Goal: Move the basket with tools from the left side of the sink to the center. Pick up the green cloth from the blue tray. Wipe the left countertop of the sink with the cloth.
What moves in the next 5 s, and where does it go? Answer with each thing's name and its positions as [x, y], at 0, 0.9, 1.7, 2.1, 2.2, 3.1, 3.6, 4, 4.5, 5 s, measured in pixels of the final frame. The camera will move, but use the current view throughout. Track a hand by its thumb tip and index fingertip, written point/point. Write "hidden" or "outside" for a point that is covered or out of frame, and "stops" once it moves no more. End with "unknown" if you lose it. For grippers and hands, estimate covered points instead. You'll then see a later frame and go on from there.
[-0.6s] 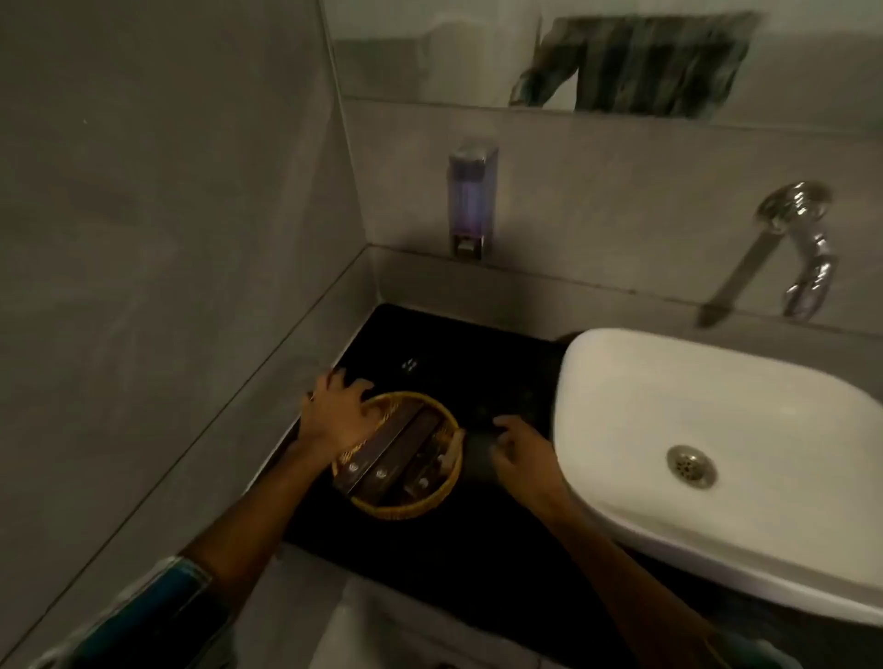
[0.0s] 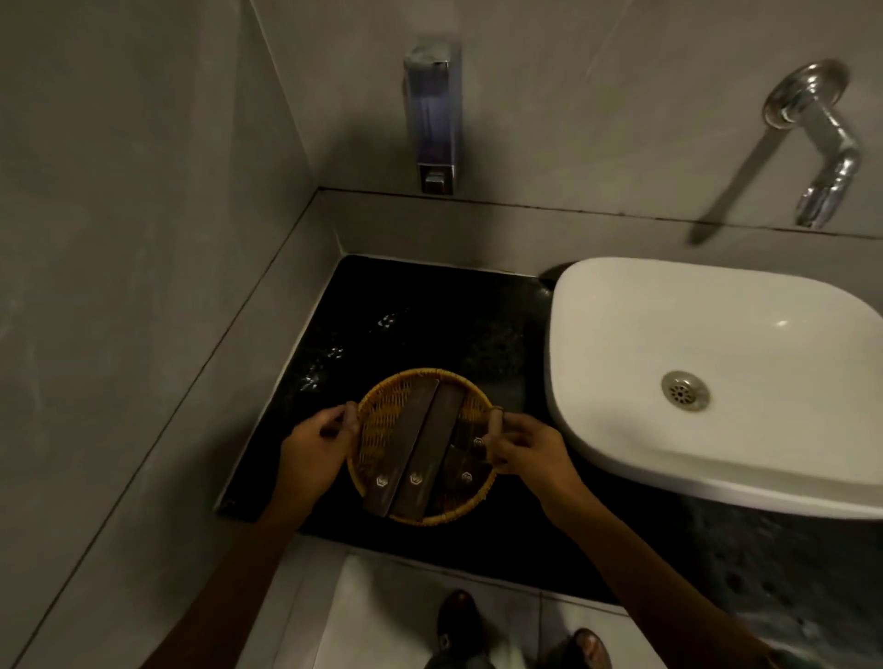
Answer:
round wicker basket with tools: [422, 446] [513, 510] stops
folded green cloth: hidden outside outside outside outside [297, 487] [257, 466] [302, 356] [286, 462] [352, 313]
left hand: [355, 410]/[351, 413] [778, 460]/[777, 420] outside outside outside [279, 477]/[259, 453] [320, 461]/[290, 433] [348, 362]/[325, 336] [321, 493]/[307, 448] [381, 321]/[363, 304]
right hand: [488, 435]/[492, 419] outside outside outside outside [358, 441]/[371, 410] [479, 368]/[511, 349] stops

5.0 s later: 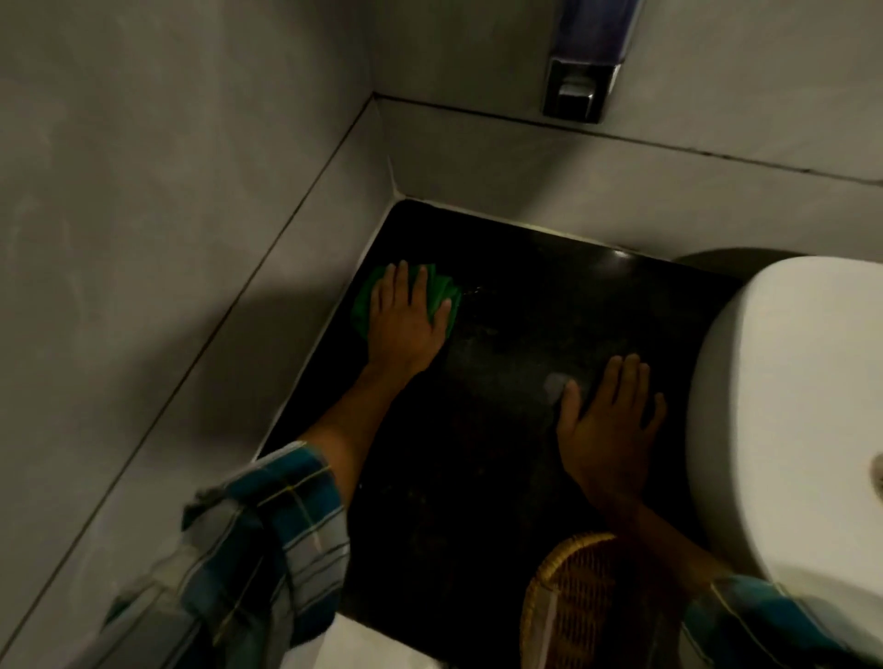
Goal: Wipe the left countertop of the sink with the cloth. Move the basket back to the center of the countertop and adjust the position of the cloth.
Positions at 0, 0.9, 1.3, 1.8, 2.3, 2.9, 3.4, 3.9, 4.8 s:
round wicker basket with tools: [590, 614] [590, 614] [590, 614] [590, 614] [590, 614] [590, 614] [624, 639] [521, 527] [438, 519]
folded green cloth: [407, 301] [508, 249] [549, 437] [491, 341] [503, 479] [539, 384] [543, 397] [543, 397] [552, 372]
left hand: [443, 304]/[420, 275] [538, 276]/[528, 248] [567, 477]/[581, 434] [521, 346]/[518, 314] [452, 398]/[437, 367] [499, 360]/[481, 333] [570, 607]/[539, 553] [435, 500]/[426, 444] [532, 360]/[521, 349]
right hand: [580, 387]/[626, 368] [594, 389]/[621, 363] [648, 388]/[635, 366] [626, 391]/[622, 365] [536, 426]/[551, 425] [558, 367]/[591, 353] outside/[710, 641] [624, 628]/[659, 571] [557, 397]/[565, 375]

